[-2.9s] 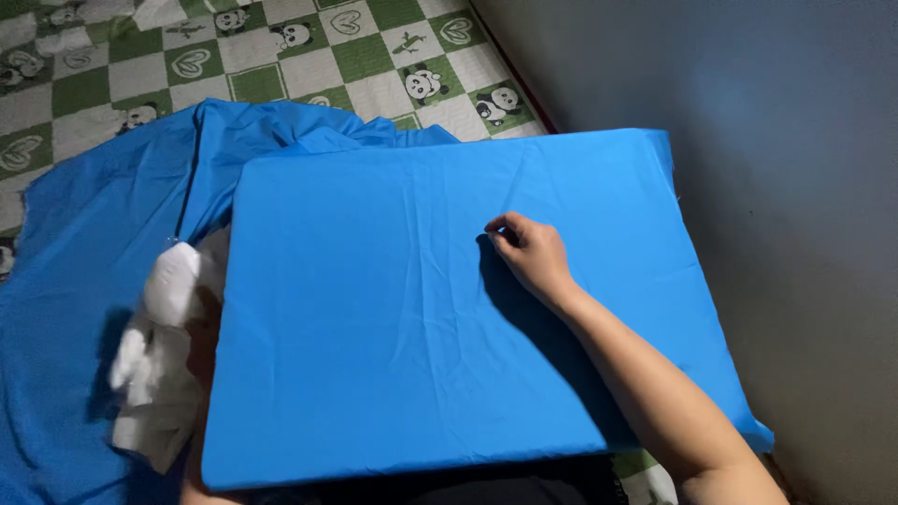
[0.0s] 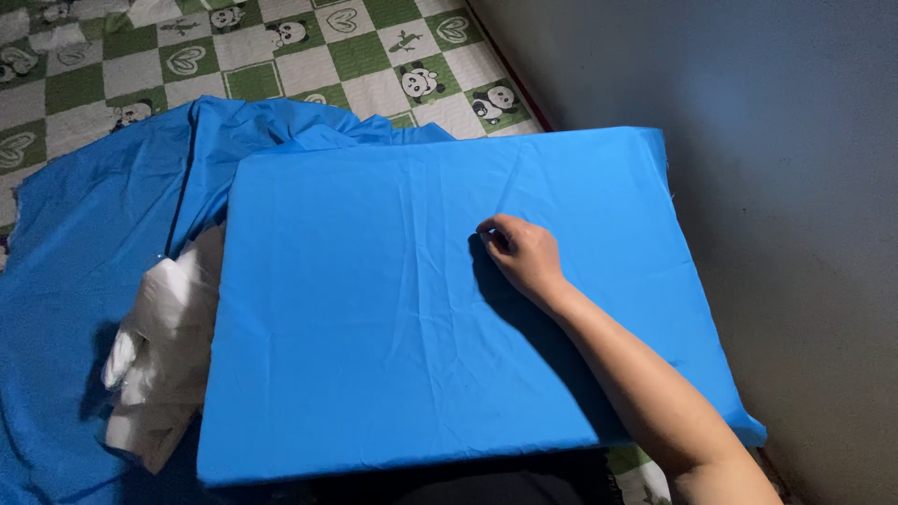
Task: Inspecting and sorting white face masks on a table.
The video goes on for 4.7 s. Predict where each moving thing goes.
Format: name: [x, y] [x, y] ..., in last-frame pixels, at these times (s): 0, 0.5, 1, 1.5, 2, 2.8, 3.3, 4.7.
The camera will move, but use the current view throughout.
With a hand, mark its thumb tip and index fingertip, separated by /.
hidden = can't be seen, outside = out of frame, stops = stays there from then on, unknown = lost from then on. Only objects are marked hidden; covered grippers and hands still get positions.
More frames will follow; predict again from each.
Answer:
clear plastic bag: hidden hidden hidden [467, 261] [477, 222] [349, 209] [353, 236] [336, 221]
bundle of white masks: hidden hidden hidden [469, 266] [484, 257] [564, 232] [595, 208] [593, 215]
right hand: [487, 241]/[483, 230] [487, 241]/[484, 232] [469, 253]/[462, 244] [477, 279]/[478, 244] [495, 258]/[502, 219] [582, 213]/[578, 193] [621, 198]/[647, 169] [645, 193]/[644, 190]

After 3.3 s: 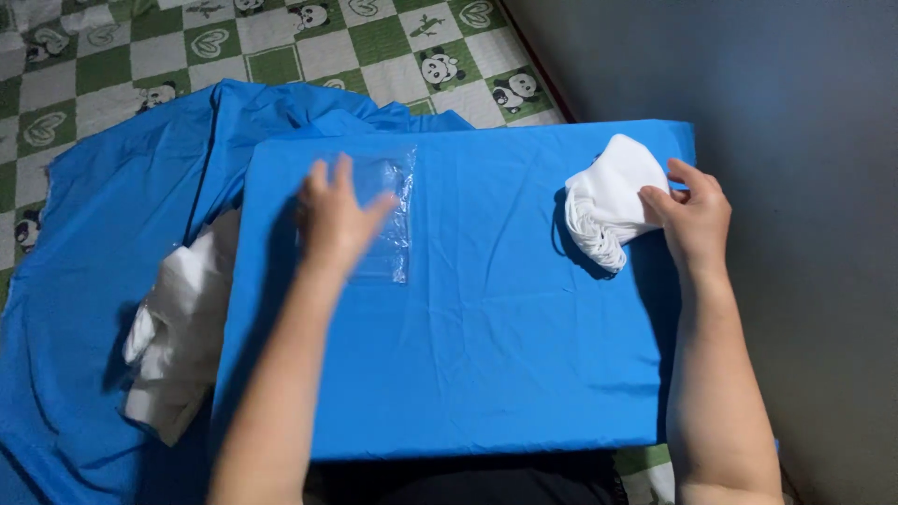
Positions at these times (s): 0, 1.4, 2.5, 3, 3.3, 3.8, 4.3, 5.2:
clear plastic bag: [370, 222] [352, 204] stops
white face mask: hidden [624, 184] [509, 225] [508, 228] [508, 228] [508, 228] [508, 228] hidden
white face mask: hidden hidden hidden hidden hidden [627, 181] [627, 182] [511, 217]
left hand: [391, 205]/[341, 159] [455, 241]/[467, 224] [453, 241]/[459, 216] [461, 238]/[459, 210] [462, 236]/[464, 212] [461, 236]/[464, 213] [460, 238]/[465, 213] [457, 231]/[457, 202]
right hand: [643, 193]/[671, 163] [669, 187]/[668, 184] [549, 240]/[530, 229] [646, 196]/[661, 166] [648, 206]/[674, 185] [643, 207]/[673, 167] [647, 205]/[666, 169] [547, 226]/[542, 193]

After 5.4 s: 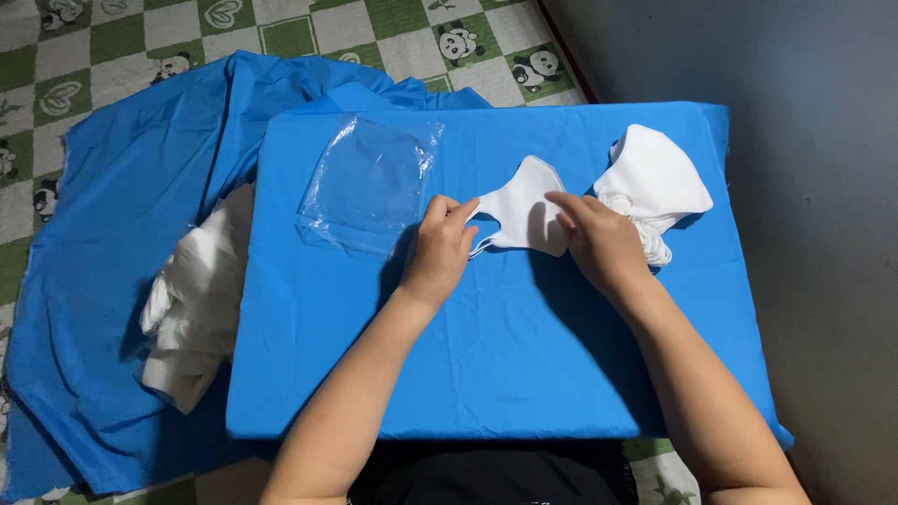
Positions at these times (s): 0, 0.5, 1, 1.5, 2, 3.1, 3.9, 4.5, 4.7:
white face mask: hidden hidden [652, 170] [651, 166] [537, 191] [524, 206] stops
left hand: [476, 230]/[478, 201] [477, 224]/[472, 192] [482, 221]/[479, 190] [483, 220]/[480, 191] [489, 218]/[470, 168] [460, 220]/[469, 200] [467, 218]/[467, 192] stops
right hand: [561, 216]/[551, 198] [648, 182]/[661, 154] [661, 194]/[697, 162] [695, 167]/[698, 167] [575, 213]/[579, 167] [561, 222]/[549, 204] [665, 193]/[684, 189] [660, 189]/[699, 157] [662, 191]/[697, 150]

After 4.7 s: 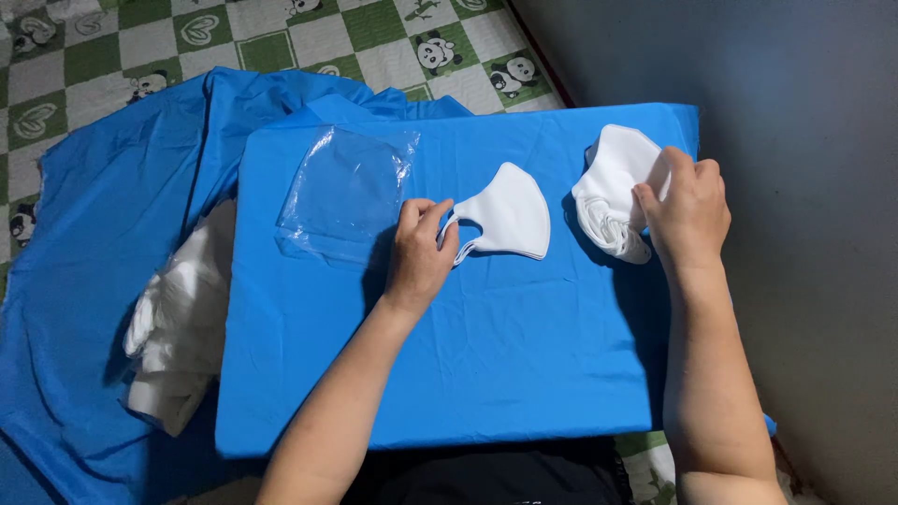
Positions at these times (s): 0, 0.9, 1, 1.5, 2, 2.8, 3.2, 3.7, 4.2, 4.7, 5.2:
white face mask: [627, 168] [571, 180] [538, 195] [510, 204] [506, 209] [506, 213] [506, 213] [506, 213] hidden hidden hidden
white face mask: hidden hidden hidden hidden hidden hidden [625, 172] [626, 168] [522, 193] [515, 195] [507, 209]
left hand: [452, 223]/[451, 201] [498, 245]/[462, 172] [501, 251]/[466, 175] [450, 222]/[451, 195] [453, 229]/[454, 203] [456, 223]/[446, 194] [454, 217]/[448, 189] [458, 218]/[451, 190] [470, 227]/[463, 188] [454, 217]/[449, 200] [452, 233]/[452, 208]
right hand: [641, 192]/[673, 152] [623, 203]/[613, 177] [598, 210]/[588, 187] [549, 212]/[545, 179] [546, 215]/[536, 192] [620, 187]/[627, 159] [643, 196]/[663, 188] [665, 170]/[668, 172] [563, 212]/[560, 193] [558, 214]/[563, 171] [549, 226]/[537, 200]

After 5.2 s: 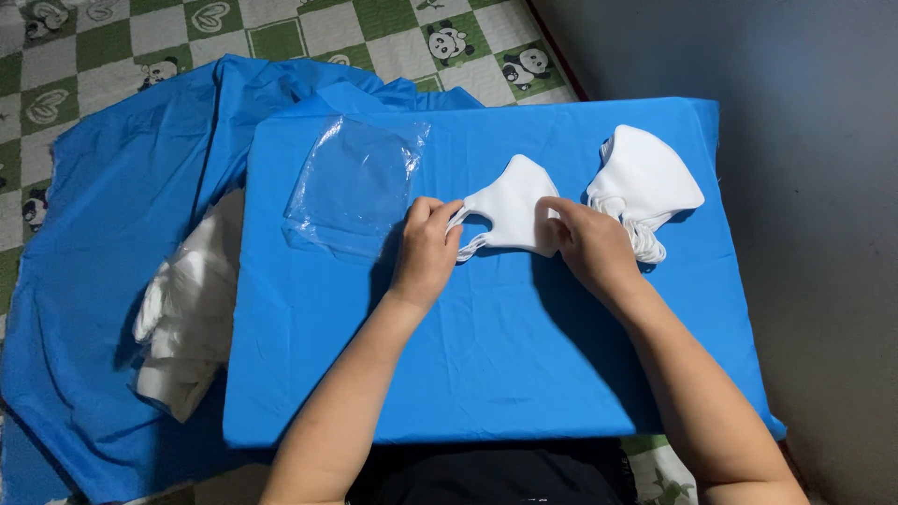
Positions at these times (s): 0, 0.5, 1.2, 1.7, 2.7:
white face mask: hidden hidden [641, 167] [638, 168] [520, 204]
left hand: [458, 229]/[459, 204] [466, 215]/[452, 185] [469, 214]/[458, 179] [471, 215]/[460, 182] [464, 228]/[463, 197]
right hand: [557, 223]/[545, 196] [655, 180]/[671, 148] [657, 192]/[689, 160] [679, 172]/[686, 169] [555, 219]/[553, 182]

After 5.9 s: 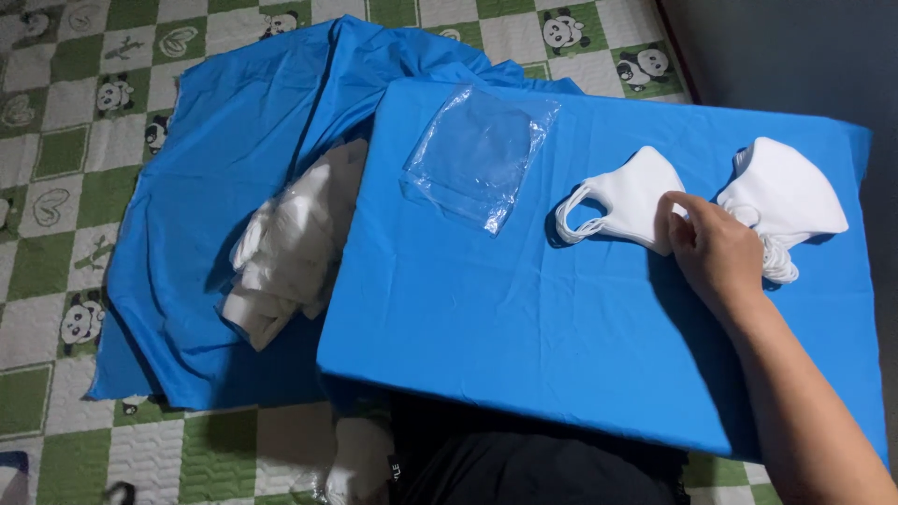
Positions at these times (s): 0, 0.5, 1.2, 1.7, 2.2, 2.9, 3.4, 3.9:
right hand: [685, 227]/[674, 199] [688, 224]/[678, 198] [677, 226]/[666, 198] [673, 217]/[669, 190] [809, 191]/[841, 163] [779, 207]/[804, 193] [776, 210]/[793, 212] [779, 200]/[804, 192]

